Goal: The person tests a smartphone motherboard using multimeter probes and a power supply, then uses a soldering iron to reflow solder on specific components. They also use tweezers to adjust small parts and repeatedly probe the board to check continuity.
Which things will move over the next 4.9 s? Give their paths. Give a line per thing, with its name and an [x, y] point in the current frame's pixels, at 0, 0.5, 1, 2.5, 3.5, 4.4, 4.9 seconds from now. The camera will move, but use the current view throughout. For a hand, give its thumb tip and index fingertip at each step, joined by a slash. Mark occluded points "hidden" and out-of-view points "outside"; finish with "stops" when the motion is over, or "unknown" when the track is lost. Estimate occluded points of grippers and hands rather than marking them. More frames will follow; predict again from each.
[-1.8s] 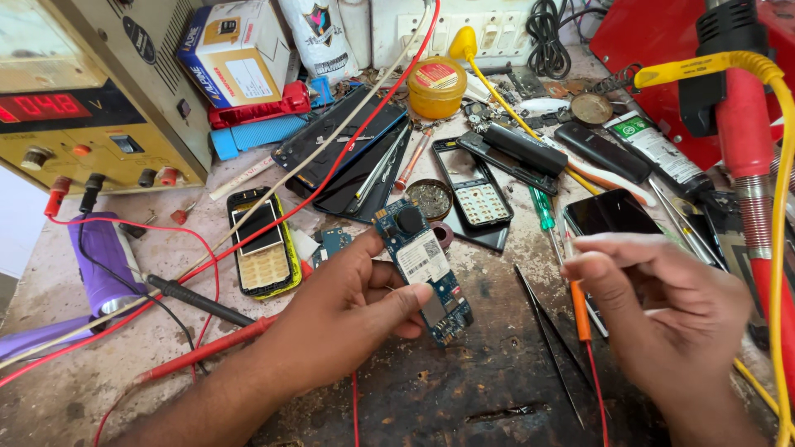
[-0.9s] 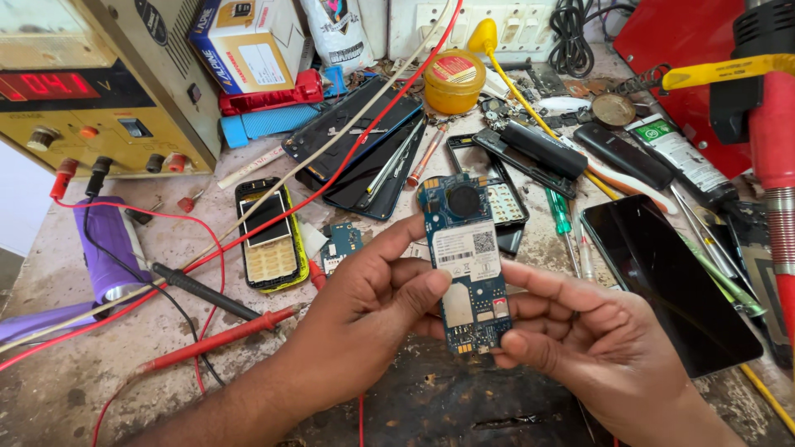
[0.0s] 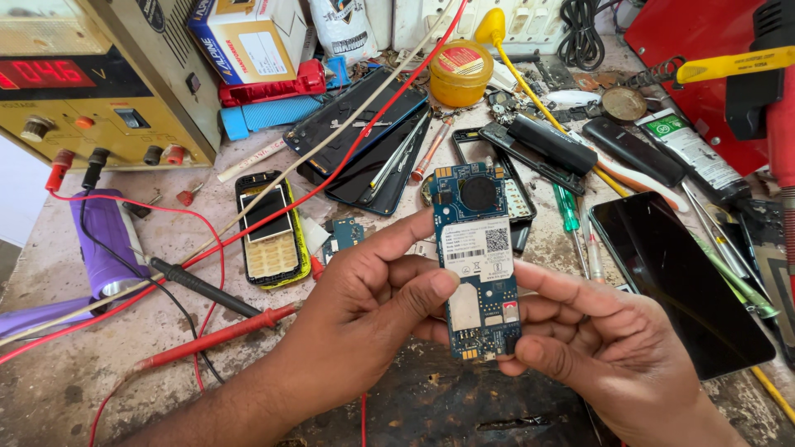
blue phone motherboard with white label: [477, 262] [478, 262] [475, 255] [480, 341] stops
black test probe: [205, 288] [205, 288] [205, 288] [189, 330] [376, 331] [384, 309] [382, 304]
red test probe: [220, 337] [220, 337] [220, 337] [220, 337] [598, 334] [585, 355] [583, 354]
left hand: [448, 280]/[468, 216] [449, 281]/[466, 212] [465, 327]/[454, 216] [157, 326]/[213, 273] [437, 357]/[439, 324] [423, 343]/[423, 338] [423, 343]/[420, 337]
right hand: [533, 344]/[516, 267] [531, 345]/[517, 269] [519, 346]/[510, 273] [248, 386]/[235, 359] [558, 358]/[546, 330] [546, 396]/[513, 372] [542, 393]/[510, 369]

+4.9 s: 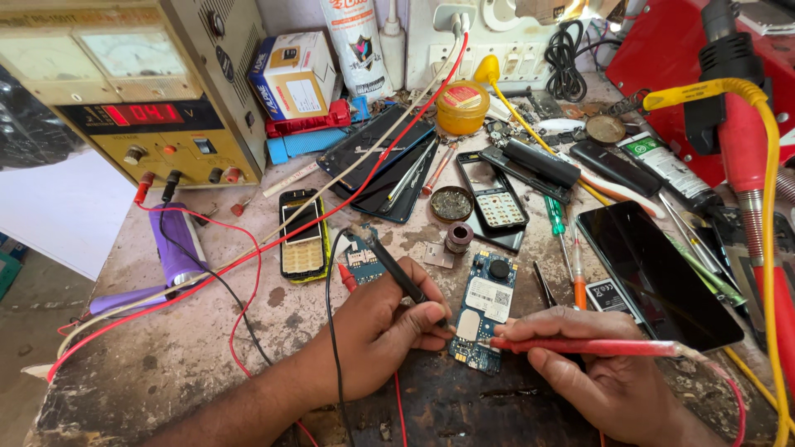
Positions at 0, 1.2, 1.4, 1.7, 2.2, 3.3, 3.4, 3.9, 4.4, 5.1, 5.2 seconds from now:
black test probe: [404, 279] [406, 283] [408, 279] [407, 276] [409, 279] [409, 278] [408, 277] [410, 275] [413, 282] [421, 289] [420, 290]
red test probe: [584, 346] [582, 345] [583, 344] [577, 341] [575, 342] [575, 344] [575, 343] [581, 341] [582, 346] [577, 326] [574, 323]
left hand: [437, 311]/[434, 309] [440, 317]/[438, 314] [440, 315]/[440, 312] [441, 312]/[439, 307] [442, 310]/[441, 310] [444, 313]/[441, 309] [443, 312]/[440, 309] [445, 312]/[441, 306] [446, 319]/[444, 313] [451, 323]/[448, 322] [451, 324]/[448, 321]

